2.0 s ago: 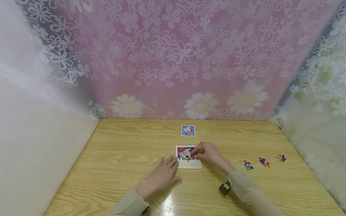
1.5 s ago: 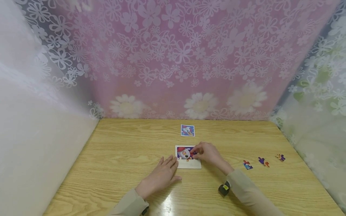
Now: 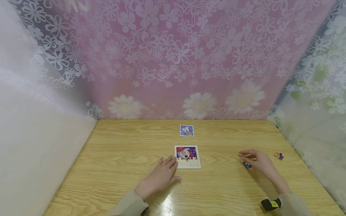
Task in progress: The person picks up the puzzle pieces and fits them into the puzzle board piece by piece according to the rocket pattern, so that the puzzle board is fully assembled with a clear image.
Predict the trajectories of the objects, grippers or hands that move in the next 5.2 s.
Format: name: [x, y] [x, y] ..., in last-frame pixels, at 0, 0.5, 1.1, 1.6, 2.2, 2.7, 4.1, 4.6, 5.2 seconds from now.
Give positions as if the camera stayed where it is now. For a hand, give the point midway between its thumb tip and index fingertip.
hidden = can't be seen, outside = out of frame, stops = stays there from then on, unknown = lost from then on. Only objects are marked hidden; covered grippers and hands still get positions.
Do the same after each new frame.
blue and red puzzle piece: [247, 165] [246, 163] [246, 164] [246, 163] [246, 163] [238, 157] [200, 153] [188, 156] [181, 161]
right hand: [243, 155] [247, 163] [247, 164] [248, 163] [249, 162] [240, 153] [203, 149] [191, 153] [184, 157]

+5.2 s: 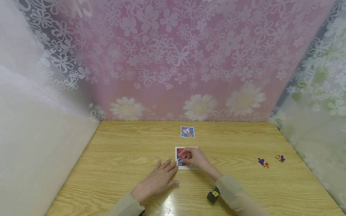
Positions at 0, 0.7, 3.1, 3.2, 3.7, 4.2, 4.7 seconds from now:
right hand: [184, 158] [183, 160] [254, 148] [258, 149] [265, 158] [263, 160] [264, 160]

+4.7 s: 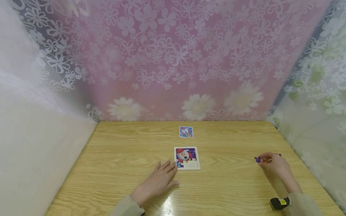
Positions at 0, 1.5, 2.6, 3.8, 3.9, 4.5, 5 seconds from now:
purple and orange puzzle piece: [259, 160] [234, 146] [204, 149] [186, 163] stops
right hand: [262, 159] [237, 144] [208, 148] [189, 161] stops

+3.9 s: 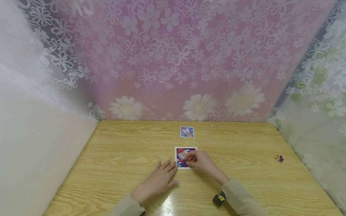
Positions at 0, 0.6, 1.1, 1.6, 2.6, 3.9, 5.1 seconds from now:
right hand: [190, 161] [190, 162] [189, 162] [189, 162] [190, 161] [232, 147] [282, 156]

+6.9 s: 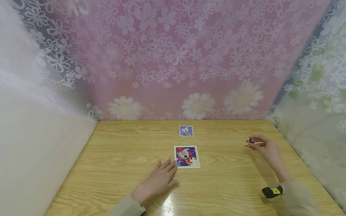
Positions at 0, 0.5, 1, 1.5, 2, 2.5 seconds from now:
purple and yellow puzzle piece: [250, 142] [233, 144] [219, 146] [204, 153] [195, 160] hidden
right hand: [252, 140] [237, 141] [223, 144] [208, 151] [199, 158] unknown

